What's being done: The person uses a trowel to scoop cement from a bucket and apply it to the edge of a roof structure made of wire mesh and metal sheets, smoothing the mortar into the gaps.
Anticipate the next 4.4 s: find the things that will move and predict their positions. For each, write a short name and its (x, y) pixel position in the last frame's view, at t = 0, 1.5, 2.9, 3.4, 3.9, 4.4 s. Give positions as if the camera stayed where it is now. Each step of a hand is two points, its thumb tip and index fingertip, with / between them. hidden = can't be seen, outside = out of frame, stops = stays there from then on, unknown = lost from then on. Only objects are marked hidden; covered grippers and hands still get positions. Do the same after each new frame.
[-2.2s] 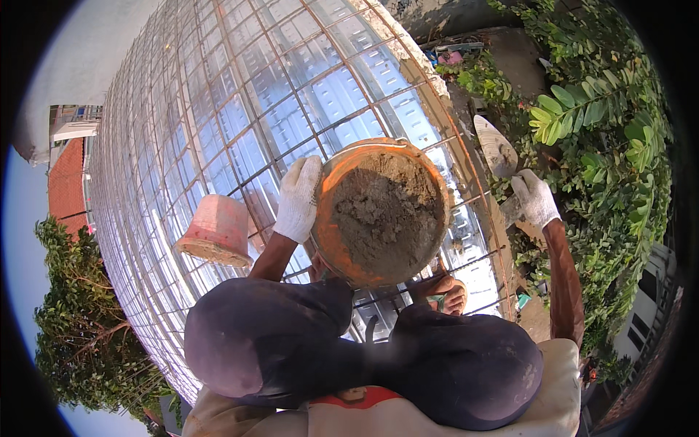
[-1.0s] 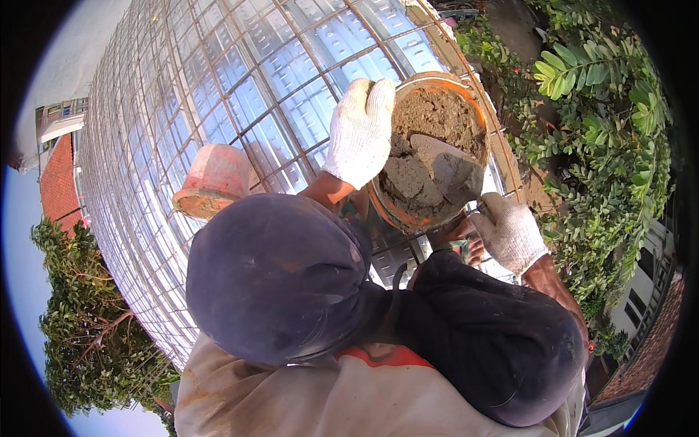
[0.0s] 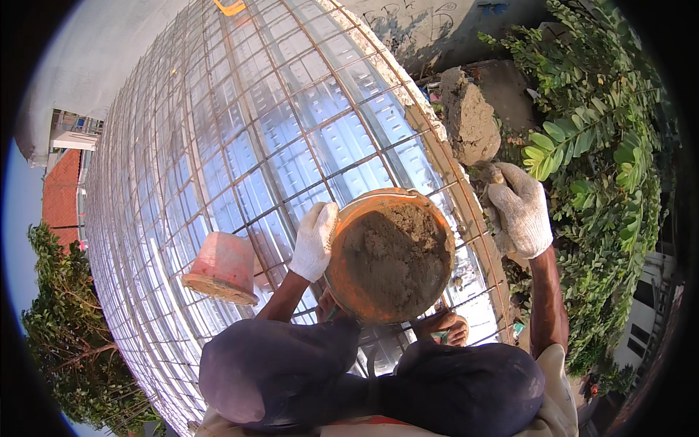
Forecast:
orange mortar bucket: (389, 256) (386, 260) (392, 264) (341, 169) (300, 87) (307, 93)
pointed metal trowel: (474, 131) (436, 144) (508, 216) (519, 280) (483, 280) (461, 213)
left hand: (337, 223)/(334, 209) (329, 237)/(327, 222) (357, 228)/(338, 232) (307, 122)/(297, 137) (277, 56)/(270, 71) (321, 50)/(308, 64)
right hand: (494, 187)/(487, 184) (448, 147)/(456, 154) (508, 241)/(505, 252) (509, 308)/(505, 310) (485, 318)/(488, 315) (460, 283)/(470, 270)

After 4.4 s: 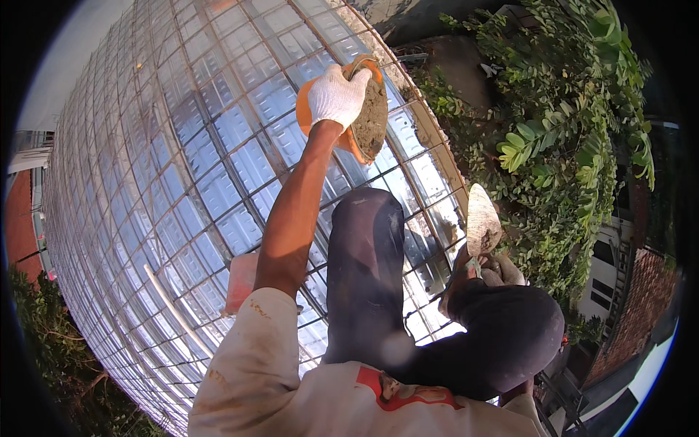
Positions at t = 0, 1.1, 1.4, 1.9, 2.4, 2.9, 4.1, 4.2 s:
orange mortar bucket: (349, 113) (349, 111) (346, 106) (319, 114) (312, 120) (310, 120) (305, 125) (306, 125)
pointed metal trowel: (482, 225) (367, 146) (353, 141) (346, 124) (443, 57) (413, 83) (409, 100) (404, 98)
left hand: (371, 73)/(346, 79) (334, 68)/(315, 82) (311, 70)/(296, 87) (256, 94)/(264, 106) (246, 107)/(256, 115) (246, 109)/(254, 116) (244, 109)/(246, 114) (244, 109)/(245, 114)
right hand: (486, 274)/(487, 263) (397, 152)/(402, 148) (377, 155)/(382, 151) (380, 142)/(383, 138) (455, 93)/(452, 92) (424, 100)/(429, 104) (433, 105)/(439, 103) (429, 102)/(436, 100)

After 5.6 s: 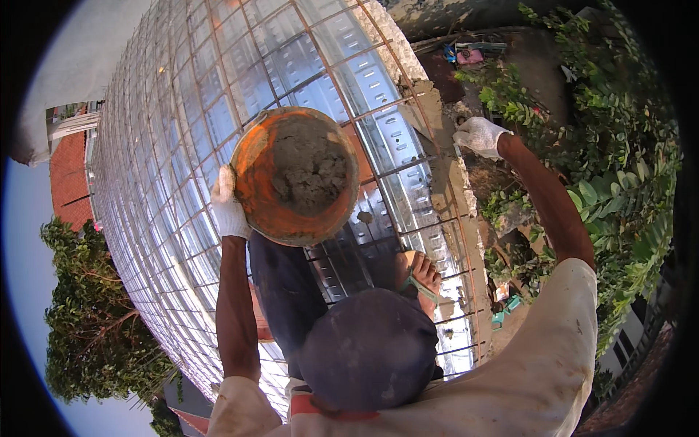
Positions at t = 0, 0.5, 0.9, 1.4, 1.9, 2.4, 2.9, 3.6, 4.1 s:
orange mortar bucket: (295, 176) (305, 169) (326, 175) (329, 195) (335, 189) (327, 173) stops
pointed metal trowel: (430, 120) (482, 212) (434, 170) (362, 170) (346, 212) (368, 166) (430, 53) (411, 67) (434, 128)
left hand: (226, 174)/(234, 165) (231, 161)/(246, 160) (264, 146)/(268, 154) (285, 167)/(282, 173) (277, 167)/(278, 176) (261, 151)/(266, 160) (265, 153)/(270, 161) (259, 165)/(264, 174) (258, 161)/(266, 176)
right hand: (457, 138)/(465, 143) (498, 231)/(503, 233) (464, 223)/(471, 212) (390, 191)/(398, 184) (368, 234)/(383, 228) (407, 217)/(413, 217) (432, 89)/(447, 88) (426, 73)/(439, 86) (463, 135)/(474, 133)

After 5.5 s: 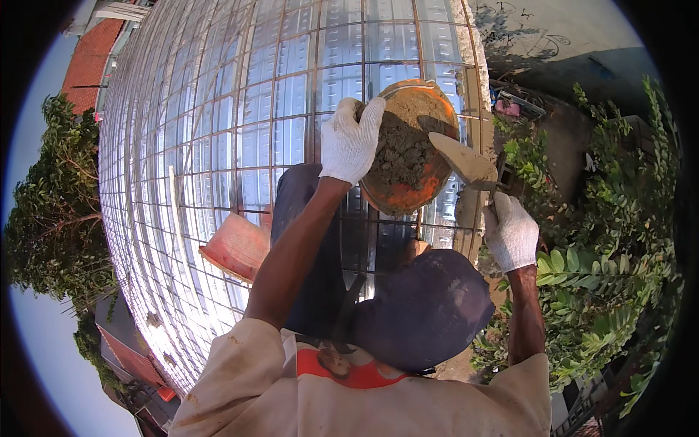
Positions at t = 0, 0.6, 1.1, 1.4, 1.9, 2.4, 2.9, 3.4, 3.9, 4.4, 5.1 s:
orange mortar bucket: (408, 147) (410, 161) (408, 148) (401, 140) (401, 141) (402, 138) (411, 135) (406, 136) stops
pointed metal trowel: (466, 163) (448, 161) (402, 188) (413, 156) (510, 57) (506, 64) (491, 94) (482, 99) (493, 70) (474, 92) (476, 87)
left hand: (380, 102)/(364, 115) (395, 117)/(380, 120) (375, 99)/(363, 115) (353, 93)/(344, 110) (357, 97)/(348, 113) (355, 102)/(348, 122) (369, 104)/(360, 125) (357, 104)/(352, 124) stops
right hand: (493, 208)/(499, 201) (473, 185)/(476, 180) (420, 212)/(430, 208) (440, 204)/(443, 197) (500, 86)/(504, 92) (511, 87)/(506, 91) (509, 113)/(507, 127) (500, 113)/(503, 124) (505, 85)/(508, 95) (500, 111)/(505, 118) (491, 99)/(499, 114)

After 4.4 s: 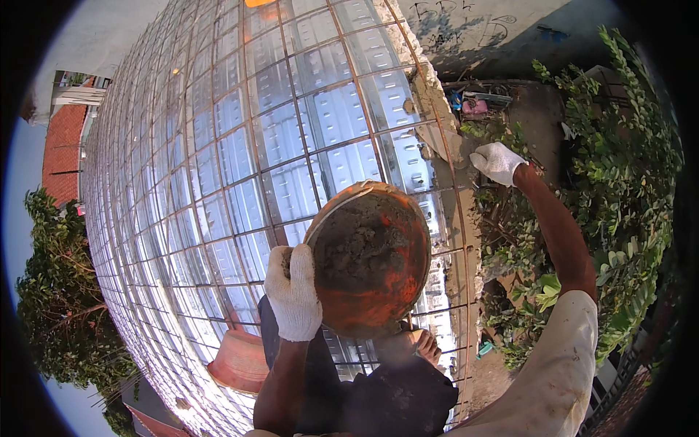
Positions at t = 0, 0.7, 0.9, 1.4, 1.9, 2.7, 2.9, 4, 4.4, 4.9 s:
orange mortar bucket: (367, 260) (367, 261) (370, 262) (368, 271) (364, 273) (364, 292) (366, 292) (375, 289) (369, 271) (362, 261)
pointed metal trowel: (441, 142) (441, 137) (447, 157) (509, 223) (411, 235) (376, 257) (383, 272) (382, 303) (375, 304) (447, 154)
left hand: (300, 248)/(303, 260) (300, 248)/(303, 259) (304, 244)/(306, 256) (313, 238)/(308, 248) (309, 238)/(304, 239) (341, 260)/(328, 254) (330, 261)/(320, 260) (322, 272)/(320, 273) (303, 252)/(300, 256) (293, 243)/(300, 248)
right hand: (474, 157)/(481, 162) (462, 146)/(474, 161) (472, 181)/(481, 195) (514, 265)/(516, 258) (446, 261)/(448, 252) (410, 272)/(408, 263) (422, 286)/(419, 277) (406, 316)/(415, 306) (396, 332)/(414, 324) (477, 220)/(465, 217)

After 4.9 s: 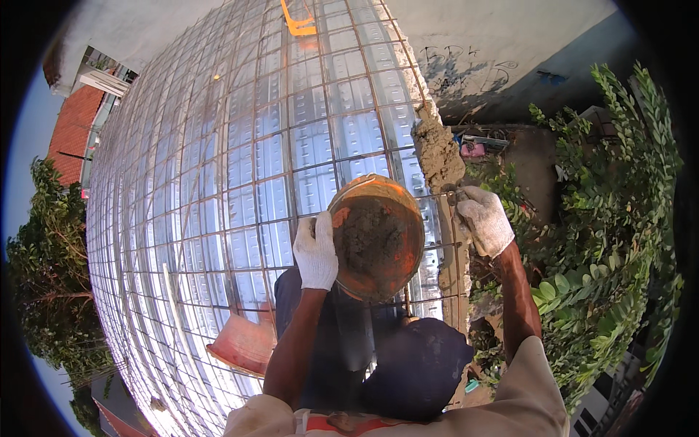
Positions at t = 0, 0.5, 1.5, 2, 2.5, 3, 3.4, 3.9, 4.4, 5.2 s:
orange mortar bucket: (375, 238) (374, 231) (377, 232) (374, 233) (377, 229) (382, 229) (383, 229) (386, 241) (314, 315) (84, 278)
pointed metal trowel: (441, 158) (429, 101) (440, 133) (431, 113) (442, 108) (434, 132) (475, 186) (468, 314) outside (575, 423)
left hand: (323, 216)/(324, 226) (333, 222)/(329, 238) (332, 225)/(330, 236) (326, 225)/(324, 237) (333, 221)/(332, 233) (348, 220)/(345, 234) (354, 214)/(349, 228) (370, 222)/(355, 225) (269, 326)/(263, 318) (76, 254)/(80, 252)
right hand: (462, 204)/(454, 204) (435, 119)/(439, 126) (458, 145)/(467, 151) (444, 119)/(453, 123) (454, 119)/(454, 130) (451, 146)/(458, 154) (485, 220)/(487, 216) (464, 353)/(465, 353) outside outside

